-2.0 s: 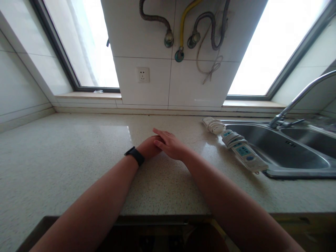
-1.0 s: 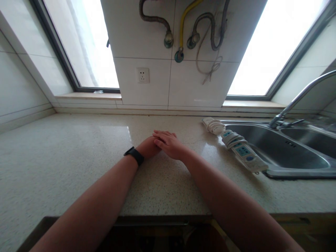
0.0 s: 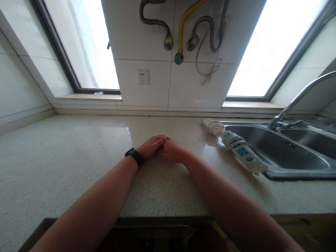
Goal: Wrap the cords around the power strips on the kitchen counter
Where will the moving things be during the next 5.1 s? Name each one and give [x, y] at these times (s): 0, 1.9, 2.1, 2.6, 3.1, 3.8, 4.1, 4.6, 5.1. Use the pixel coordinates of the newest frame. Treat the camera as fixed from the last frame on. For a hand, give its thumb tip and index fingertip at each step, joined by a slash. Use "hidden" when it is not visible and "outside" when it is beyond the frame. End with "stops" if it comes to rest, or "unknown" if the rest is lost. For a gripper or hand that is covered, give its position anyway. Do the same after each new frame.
white power strip with blue sockets and grey cord: [243, 152] [242, 150] [240, 153] [188, 122] [157, 133] [155, 137] [161, 147] [166, 147] [161, 139]
left hand: [166, 138]/[171, 140] [162, 141]/[165, 143] [163, 141]/[165, 144] [161, 131]/[166, 130] [156, 126]/[159, 124] [146, 122]/[163, 127] [157, 127]/[173, 136] [157, 129]/[174, 139] [160, 130]/[165, 134]
right hand: [158, 149]/[156, 146] [231, 145]/[238, 148] [230, 147]/[236, 147] [181, 128]/[189, 115] [163, 137]/[168, 121] [178, 124]/[177, 126] [179, 123]/[179, 128] [181, 121]/[181, 125] [187, 119]/[187, 122]

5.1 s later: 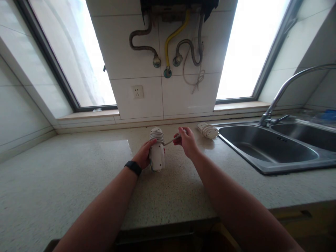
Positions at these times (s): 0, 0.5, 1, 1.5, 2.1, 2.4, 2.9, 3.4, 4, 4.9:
left hand: [157, 140]/[162, 143] [149, 137]/[158, 140] [142, 133]/[156, 136] [153, 136]/[159, 136] [161, 142]/[159, 137] [159, 140]/[160, 138] [157, 140]/[162, 140] [149, 135]/[164, 143] [147, 134]/[165, 142] [163, 143]/[165, 144]
right hand: [179, 127]/[180, 130] [171, 134]/[173, 136] [169, 136]/[170, 138] [172, 134]/[172, 136] [169, 135]/[171, 135] [163, 141]/[165, 144] [167, 146]/[162, 140] [164, 147]/[162, 143] [162, 152]/[164, 143] [166, 145]/[172, 137]

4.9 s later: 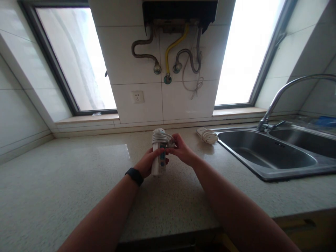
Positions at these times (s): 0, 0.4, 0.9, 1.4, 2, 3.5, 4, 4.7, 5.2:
white power strip with blue sockets and grey cord: [159, 151] [160, 151] [163, 151] [160, 153] [152, 149] [151, 148] [159, 158] [141, 139] [157, 149]
left hand: [164, 148]/[166, 149] [162, 152]/[168, 150] [159, 161]/[163, 140] [153, 154]/[164, 141] [151, 149]/[158, 137] [151, 154]/[154, 143] [159, 162]/[164, 154] [147, 144]/[145, 139] [156, 155]/[159, 144]
right hand: [167, 150]/[172, 142] [175, 137]/[179, 138] [174, 138]/[173, 139] [168, 144]/[163, 140] [171, 143]/[173, 148] [173, 138]/[175, 142] [191, 126]/[190, 139] [185, 132]/[180, 139] [170, 156]/[175, 157]

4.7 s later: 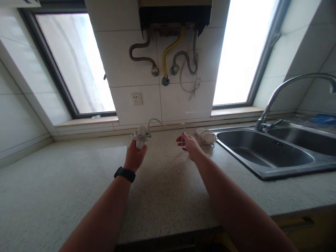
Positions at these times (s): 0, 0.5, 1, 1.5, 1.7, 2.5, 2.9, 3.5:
white power strip with blue sockets and grey cord: [140, 140] [155, 150] [151, 148] [146, 147] [143, 143] [130, 144] [129, 142] [130, 140]
left hand: [145, 145]/[143, 141] [155, 156]/[157, 145] [150, 153]/[154, 136] [144, 151]/[150, 136] [145, 149]/[144, 136] [122, 138]/[134, 138] [116, 144]/[138, 136] [130, 137]/[140, 135]
right hand: [183, 133]/[178, 140] [169, 156]/[174, 157] [169, 147]/[167, 140] [176, 139]/[176, 143] [170, 142]/[169, 144] [186, 135]/[196, 128] [173, 155]/[163, 144] [156, 158]/[157, 152]

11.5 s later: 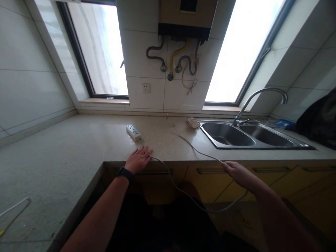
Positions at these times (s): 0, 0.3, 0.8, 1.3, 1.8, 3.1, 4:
right hand: [221, 163]/[227, 171] [218, 167]/[222, 175] [220, 167]/[220, 172] [217, 159]/[214, 161] [199, 137]/[201, 132] [163, 130]/[163, 128] [162, 125]/[163, 124]

